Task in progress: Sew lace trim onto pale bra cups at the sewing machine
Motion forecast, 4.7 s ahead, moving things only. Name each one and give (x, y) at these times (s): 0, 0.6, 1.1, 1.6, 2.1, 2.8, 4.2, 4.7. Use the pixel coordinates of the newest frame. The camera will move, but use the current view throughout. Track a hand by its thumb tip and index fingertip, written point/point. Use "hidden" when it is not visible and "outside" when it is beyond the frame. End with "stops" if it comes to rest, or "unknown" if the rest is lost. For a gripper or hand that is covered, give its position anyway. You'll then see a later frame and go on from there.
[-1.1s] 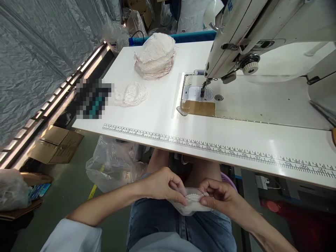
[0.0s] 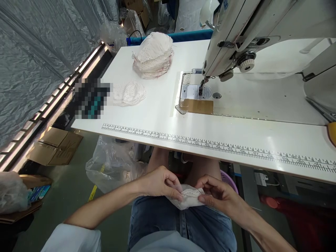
pale lace-trimmed bra cup: (185, 197) (181, 197) (173, 185) (179, 174) (180, 184) (186, 183) (209, 193) (206, 189)
sheer pale fabric piece with loose threads: (191, 200) (190, 197) (199, 192) (269, 130) stops
left hand: (186, 202)/(183, 196) (185, 189)/(185, 192) (182, 177)/(179, 183) (184, 167)/(189, 173) (180, 174)/(178, 155) (189, 178)/(187, 185) (224, 194)/(213, 188) (219, 196)/(209, 187)
right hand: (197, 195)/(196, 191) (199, 186)/(198, 191) (222, 189)/(216, 191) (197, 195)/(197, 166) (187, 173)/(182, 179) (202, 182)/(198, 179) (232, 198)/(225, 198) (240, 196)/(243, 207)

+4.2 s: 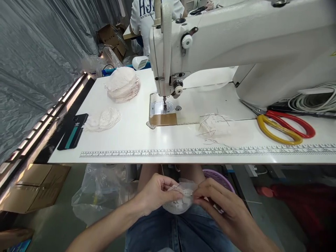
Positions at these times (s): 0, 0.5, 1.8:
left hand: (189, 196)/(186, 193) (187, 199)/(184, 193) (186, 209)/(184, 201)
right hand: (197, 198)/(192, 199) (209, 194)/(212, 205) (216, 195)/(211, 185)

